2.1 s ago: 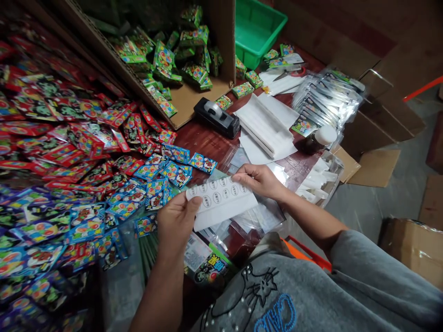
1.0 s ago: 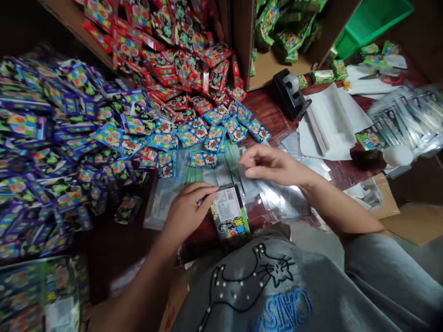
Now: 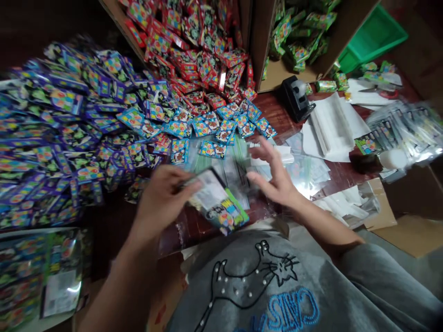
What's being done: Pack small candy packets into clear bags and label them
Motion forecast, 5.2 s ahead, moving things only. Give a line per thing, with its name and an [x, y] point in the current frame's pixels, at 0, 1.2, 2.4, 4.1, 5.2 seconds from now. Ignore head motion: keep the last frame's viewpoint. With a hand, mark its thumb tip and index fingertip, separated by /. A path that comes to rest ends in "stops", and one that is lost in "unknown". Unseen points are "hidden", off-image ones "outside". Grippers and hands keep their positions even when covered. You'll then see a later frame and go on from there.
clear bag with black-green print: [218, 201] [229, 228] [215, 235] outside hidden
left hand: [202, 185]/[186, 177] [208, 205]/[206, 202] [208, 211]/[207, 208] outside [153, 217]/[141, 198]
right hand: [248, 178]/[254, 140] [235, 201]/[239, 168] [220, 207]/[225, 199] [15, 269]/[37, 251] [185, 220]/[177, 190]

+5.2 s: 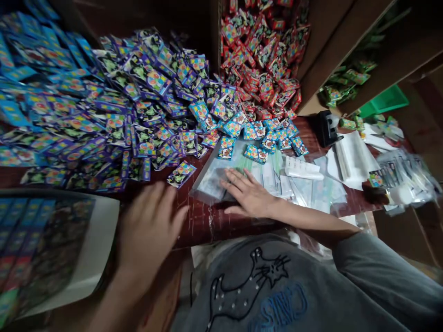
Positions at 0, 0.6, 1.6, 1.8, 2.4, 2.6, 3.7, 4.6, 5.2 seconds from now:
clear bag with black-green print: hidden [249, 192] [214, 211] [217, 217] [179, 233] [180, 232] [191, 239] stops
blue candy packet: [226, 148] [226, 148] [226, 148] [226, 148] [226, 148] [226, 148] [174, 208] [191, 196] [235, 192]
purple candy packet: [181, 174] [181, 174] [181, 174] [181, 174] [181, 174] [174, 182] hidden [206, 190] [267, 191]
left hand: [203, 200]/[196, 180] [232, 209]/[232, 195] [222, 210]/[215, 204] unknown
right hand: [225, 210]/[221, 181] [250, 190]/[245, 172] [220, 202]/[226, 201] [222, 202]/[226, 204] [196, 194]/[184, 181] [183, 176]/[172, 178] [183, 217]/[155, 205] [217, 202]/[196, 171] [269, 204]/[267, 183]

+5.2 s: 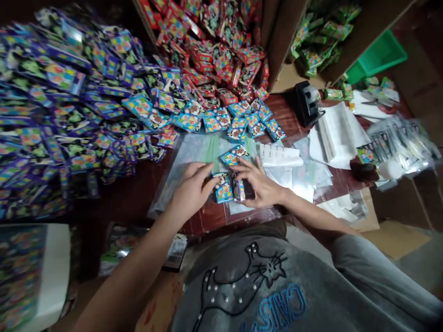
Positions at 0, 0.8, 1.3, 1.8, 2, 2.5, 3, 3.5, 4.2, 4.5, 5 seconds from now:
clear bag with black-green print: [145, 251] [182, 237] [188, 227] [195, 203] [195, 199] [201, 199] [212, 183] [210, 192] stops
blue candy packet: [223, 187] [217, 196] [223, 218] hidden hidden hidden hidden hidden hidden hidden hidden
purple candy packet: [239, 188] [233, 194] [243, 207] [228, 192] [232, 189] [233, 190] hidden hidden hidden hidden hidden
red candy packet: hidden hidden hidden hidden hidden hidden hidden hidden [217, 152] [213, 150] [270, 193]
green candy packet: hidden hidden hidden hidden hidden hidden hidden hidden [247, 142] [262, 150] [285, 194]
left hand: [215, 182]/[215, 168] [186, 246]/[182, 215] [193, 237]/[184, 207] [198, 214]/[192, 187] [197, 211]/[193, 185] [203, 210]/[200, 182] [213, 174]/[214, 150] [229, 96]/[239, 90] [210, 142]/[205, 138] [218, 157]/[206, 144] [268, 205]/[259, 185]
right hand: [242, 203]/[235, 181] [224, 207]/[215, 180] [237, 226]/[219, 204] [230, 209]/[211, 175] [240, 201]/[224, 180] [243, 197]/[224, 180] [252, 150]/[249, 131] [300, 72]/[315, 58] [262, 134]/[248, 136] [274, 148]/[256, 134] [285, 214]/[294, 184]

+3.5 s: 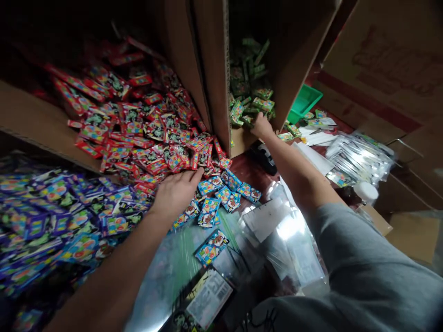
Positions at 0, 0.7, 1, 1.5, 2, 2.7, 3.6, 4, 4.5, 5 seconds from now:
clear bag with black-green print: [201, 306] [201, 306] [201, 306] [201, 306] [201, 306] [202, 330] outside outside [257, 313] [265, 309]
red candy packet: hidden [190, 262] [181, 277] [270, 277] [275, 278] [243, 290] hidden hidden hidden hidden
green candy packet: hidden [223, 227] [240, 239] [288, 264] [285, 269] [257, 280] [220, 311] hidden hidden hidden
left hand: [191, 184]/[200, 171] [177, 262]/[173, 249] [188, 291]/[173, 268] [273, 300]/[255, 268] [276, 292]/[261, 250] outside/[200, 295] outside/[179, 321] [235, 313]/[199, 295] [228, 290]/[222, 282] [244, 277]/[238, 275]
right hand: [251, 131]/[258, 118] [236, 210]/[221, 222] [252, 227]/[226, 228] [298, 296]/[292, 244] [287, 290]/[266, 254] [256, 310]/[237, 269] outside/[200, 307] [243, 298]/[238, 286] [257, 282]/[251, 267] [258, 276]/[260, 269]

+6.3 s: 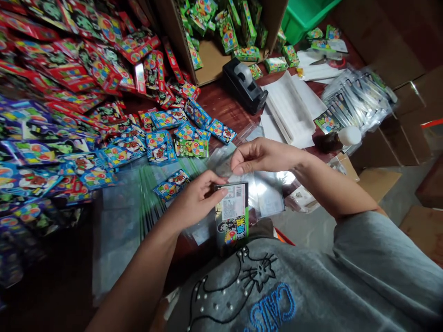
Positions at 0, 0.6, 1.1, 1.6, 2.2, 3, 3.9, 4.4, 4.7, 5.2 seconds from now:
white sticker label sheet: [228, 166] [250, 155] [241, 162] [234, 168] [240, 168] stops
clear bag with black-green print: [232, 214] [230, 221] [216, 224] [196, 245] [184, 239] [192, 277] [188, 292] [193, 289] [166, 315] hidden
left hand: [230, 190]/[223, 187] [226, 197]/[218, 195] [200, 209]/[192, 202] [187, 258]/[180, 233] [180, 243]/[133, 227] [158, 259]/[155, 240] [166, 274]/[164, 261] [170, 269]/[170, 260] [131, 302]/[159, 263] outside
right hand: [235, 171]/[237, 170] [229, 194]/[226, 177] [226, 181]/[213, 166] [232, 156]/[232, 159] [212, 219]/[207, 186] [189, 246]/[189, 187] [183, 260]/[167, 211] [179, 256]/[172, 251] [132, 315]/[140, 304] [149, 279]/[98, 273]

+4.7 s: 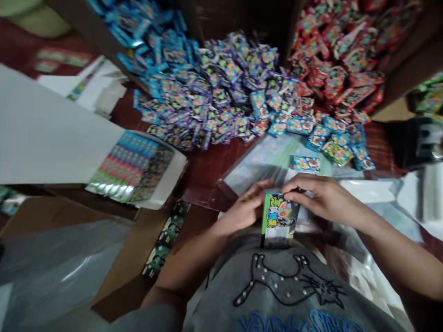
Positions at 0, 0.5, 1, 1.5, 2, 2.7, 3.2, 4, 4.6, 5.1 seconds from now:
clear bag with black-green print: hidden hidden hidden [271, 181] [267, 207] [254, 180] [272, 171] [272, 171] [257, 189] [265, 195]
blue candy packet: hidden hidden hidden hidden hidden hidden hidden [286, 189] [283, 188] [278, 196]
purple candy packet: hidden hidden hidden hidden hidden hidden hidden [300, 180] [296, 191] [291, 205]
left hand: [272, 194]/[276, 192] [159, 162]/[145, 159] [249, 196]/[237, 167] [248, 191]/[244, 173] [261, 212]/[259, 198] [247, 189]/[242, 189] [260, 150]/[263, 128] [285, 197]/[286, 175] [235, 204]/[258, 200] [255, 205]/[256, 178]
right hand: [284, 199]/[281, 199] [246, 196]/[238, 168] [247, 197]/[242, 194] [258, 173]/[262, 155] [266, 206]/[262, 207] [254, 180]/[256, 178] [285, 100]/[279, 95] [305, 187]/[312, 173] [289, 200]/[281, 174] [278, 214]/[278, 184]

